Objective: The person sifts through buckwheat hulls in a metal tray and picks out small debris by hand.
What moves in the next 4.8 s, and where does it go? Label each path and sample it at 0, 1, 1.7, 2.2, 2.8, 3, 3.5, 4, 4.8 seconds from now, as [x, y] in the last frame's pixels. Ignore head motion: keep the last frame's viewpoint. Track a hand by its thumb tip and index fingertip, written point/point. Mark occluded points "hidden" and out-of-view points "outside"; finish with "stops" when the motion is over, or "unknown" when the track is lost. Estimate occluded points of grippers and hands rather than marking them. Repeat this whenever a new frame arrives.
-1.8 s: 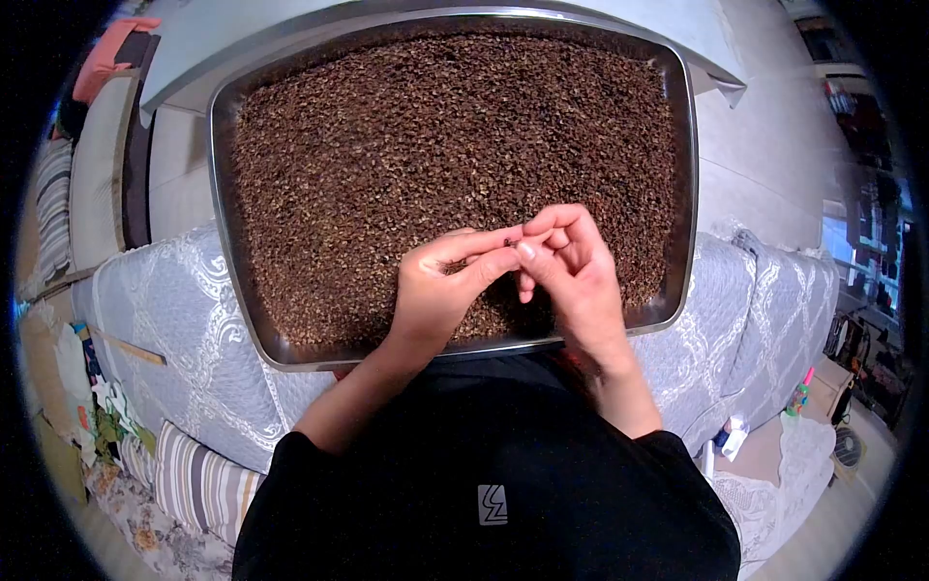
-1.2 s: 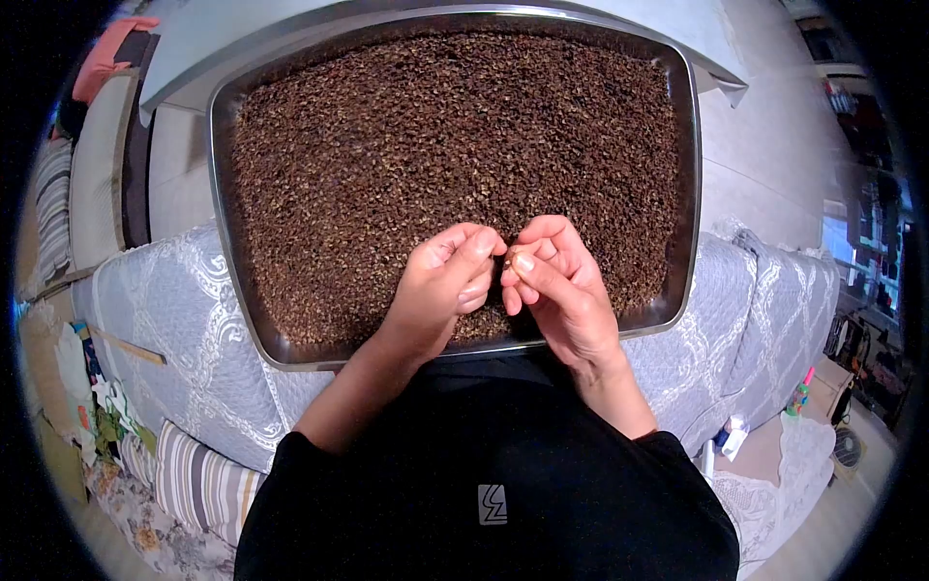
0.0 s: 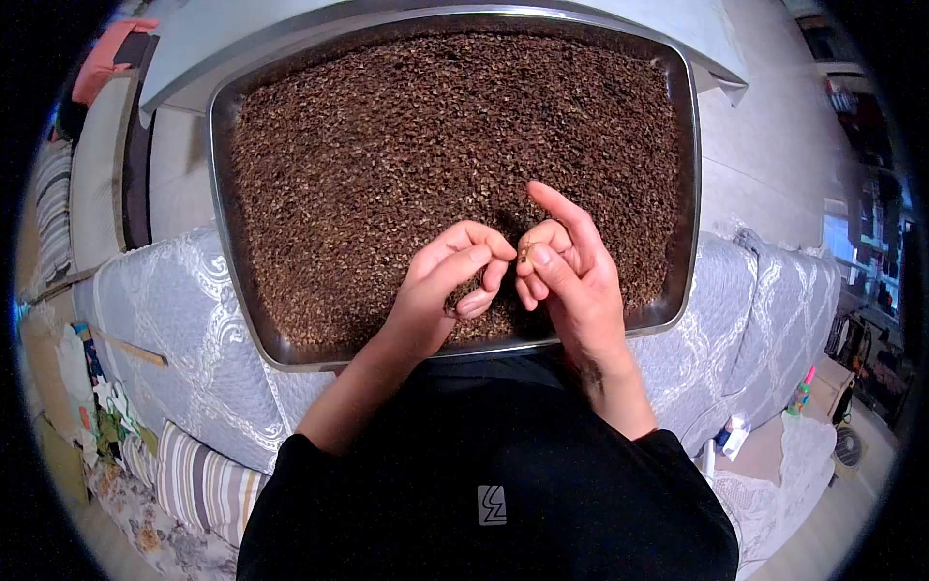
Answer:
clump of dried stems and debris: [462, 293] [459, 272] [473, 299] [478, 313] [380, 255] [399, 253] [368, 253] [377, 261] [382, 283]
left hand: [480, 249]/[500, 255] [447, 215]/[512, 228] [484, 273]/[525, 233] [491, 297]/[533, 263] [362, 209]/[356, 204] [374, 206]/[370, 207] [349, 203]/[339, 209] [356, 211]/[354, 217] [369, 209]/[378, 172]
right hand: [536, 247]/[534, 190] [535, 272]/[540, 254] [507, 286]/[502, 262] [509, 299]/[515, 286] [564, 306]/[568, 303] [570, 240]/[555, 203] [606, 259]/[629, 237] [571, 237]/[584, 218] [519, 243]/[526, 233]

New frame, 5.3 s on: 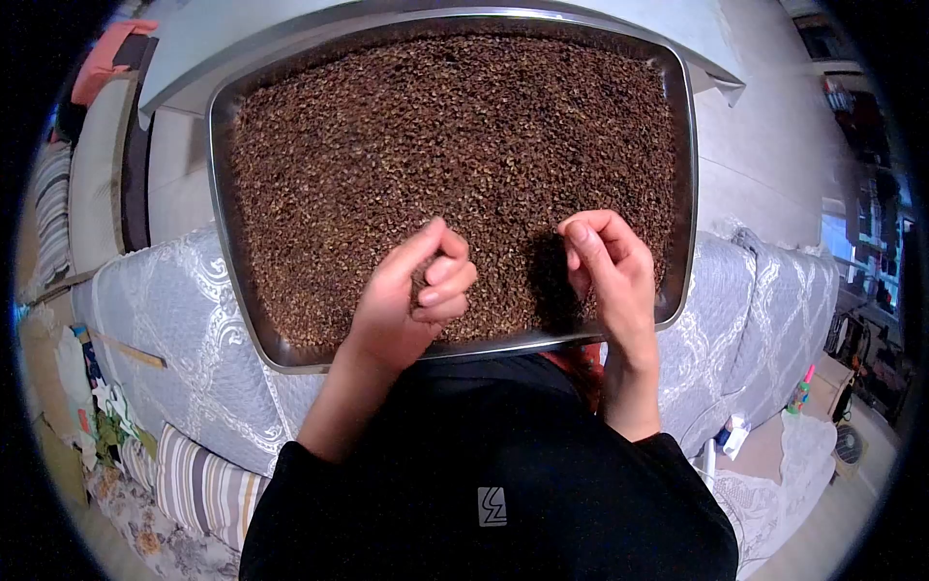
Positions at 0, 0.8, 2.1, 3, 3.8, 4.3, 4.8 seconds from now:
clump of dried stems and debris: [421, 282] [397, 249] hidden [420, 278] [449, 266] [440, 303] [416, 286]
left hand: [426, 224]/[450, 250] [374, 203]/[379, 195] [336, 196]/[339, 273] [428, 220]/[423, 285] [489, 255]/[491, 266] [453, 269]/[462, 290] [436, 236]/[474, 226]
right hand: [574, 225]/[562, 230] [598, 181]/[601, 178] [536, 275]/[524, 267] [586, 216]/[587, 218] [511, 265]/[504, 250] [556, 180]/[564, 165] [582, 196]/[571, 191]

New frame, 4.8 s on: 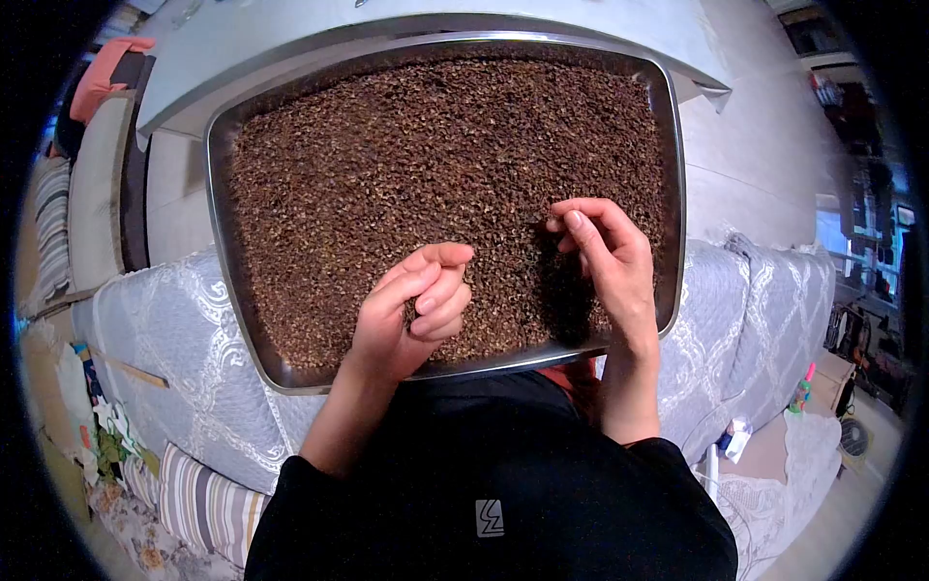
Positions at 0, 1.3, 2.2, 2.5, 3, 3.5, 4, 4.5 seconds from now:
clump of dried stems and debris: [411, 311] hidden hidden hidden hidden hidden [433, 321] [427, 313]
left hand: [429, 262]/[464, 252] [393, 234]/[398, 305] [416, 248]/[417, 304] [407, 240]/[417, 303] [387, 237]/[392, 311] [471, 278]/[497, 262] [448, 270]/[457, 291] [431, 257]/[444, 289]
right hand: [569, 217]/[559, 212] [544, 220]/[545, 209] [558, 199]/[557, 190] [592, 212]/[597, 187] [569, 242]/[575, 238] [555, 270]/[544, 275] [487, 342]/[474, 342] [532, 283]/[537, 268]

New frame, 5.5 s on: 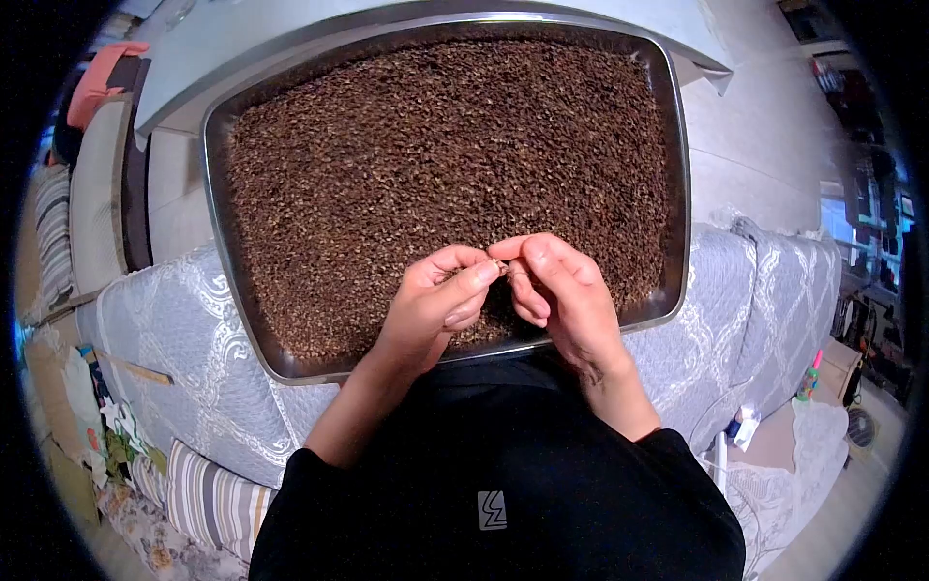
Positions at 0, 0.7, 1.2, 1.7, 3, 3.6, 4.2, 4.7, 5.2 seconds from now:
clump of dried stems and debris: [451, 276] [446, 286] [430, 304] [428, 294] hidden [408, 315] [416, 305] [452, 276] [437, 285]
left hand: [484, 270]/[493, 269] [490, 275]/[487, 274] [453, 270]/[458, 284] [428, 253]/[454, 289] [474, 254]/[488, 253] [404, 289]/[419, 294] [416, 240]/[424, 288] [500, 270]/[502, 238] [482, 262]/[482, 249]
right hand: [527, 253]/[500, 251] [507, 276]/[505, 268] [553, 246]/[547, 255] [588, 219]/[515, 206] [493, 269]/[483, 273] [567, 240]/[574, 233] [569, 207]/[561, 210] [532, 244]/[516, 255] [500, 247]/[493, 243]

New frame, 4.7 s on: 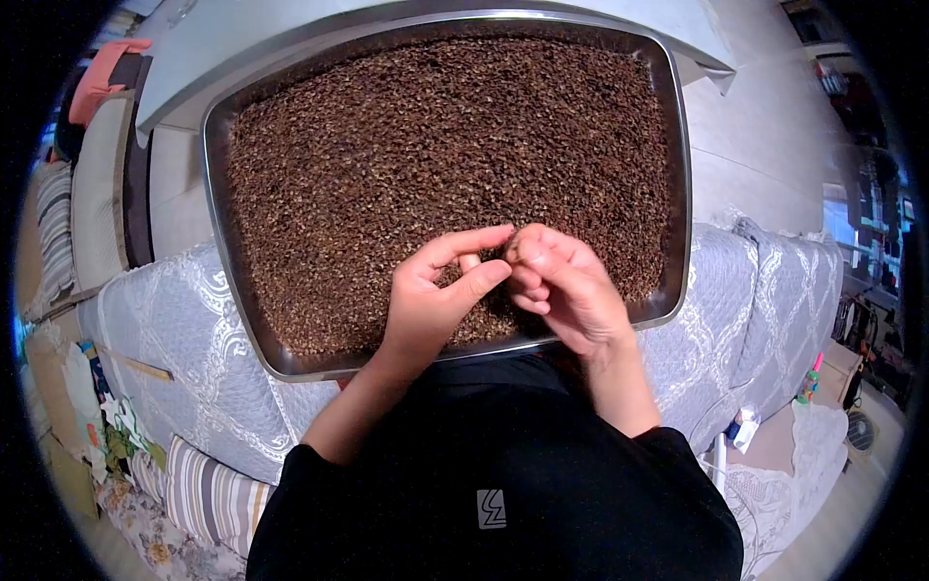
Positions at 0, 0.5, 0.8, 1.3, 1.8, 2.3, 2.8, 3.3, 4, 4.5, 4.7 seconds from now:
clump of dried stems and debris: [449, 275] [433, 283] [435, 281] [431, 290] [427, 301] [423, 312] [428, 332] [373, 322] [436, 308] [460, 301] [437, 289]
left hand: [497, 269]/[500, 236] [479, 260]/[479, 247] [486, 269]/[488, 269] [466, 271]/[478, 269] [463, 254]/[476, 256] [463, 281]/[458, 280] [462, 302]/[460, 302] [364, 295]/[376, 304] [457, 252]/[460, 292] [466, 257]/[485, 276] [441, 241]/[449, 244]
right hand: [529, 242]/[513, 253] [497, 245]/[491, 242] [497, 259]/[481, 252] [517, 244]/[510, 246] [508, 255]/[502, 268] [475, 294]/[484, 279] [475, 323]/[483, 318] [552, 249]/[563, 242] [581, 234]/[564, 240] [507, 303]/[501, 288] [578, 241]/[584, 232]

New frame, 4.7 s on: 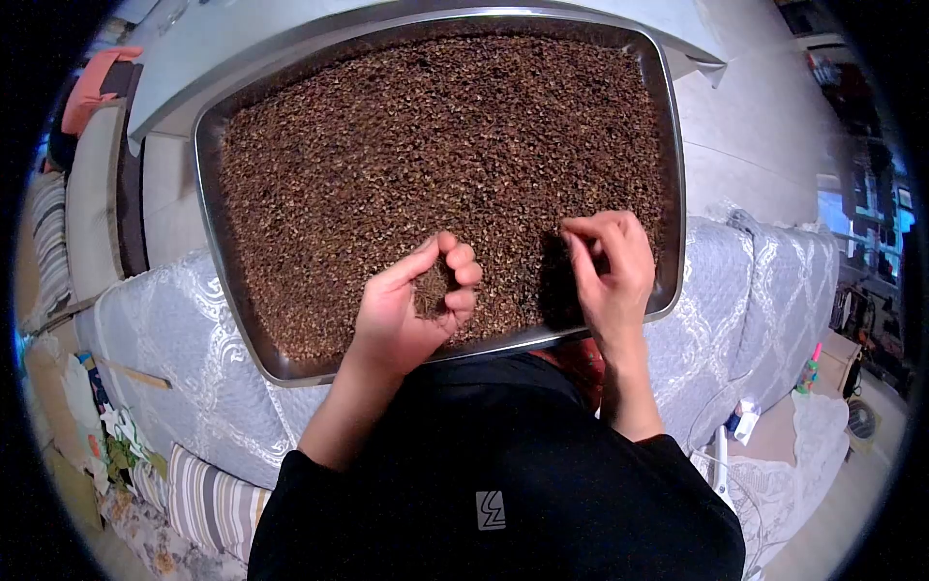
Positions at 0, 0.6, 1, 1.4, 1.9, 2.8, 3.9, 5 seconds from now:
clump of dried stems and debris: [431, 289] hidden hidden hidden [378, 283] [431, 290] hidden [428, 269]
left hand: [433, 241]/[441, 244] [371, 231]/[387, 242] [337, 223]/[347, 286] [329, 232]/[341, 305] [378, 234]/[397, 277] [471, 273]/[468, 280] [456, 250]/[470, 254] [474, 251]/[474, 246]
right hand: [572, 236]/[577, 228] [633, 236]/[649, 194] [524, 282]/[517, 227] [514, 213]/[517, 182] [537, 193]/[517, 189] [482, 286]/[487, 272] [537, 207]/[526, 212] [494, 256]/[505, 254]

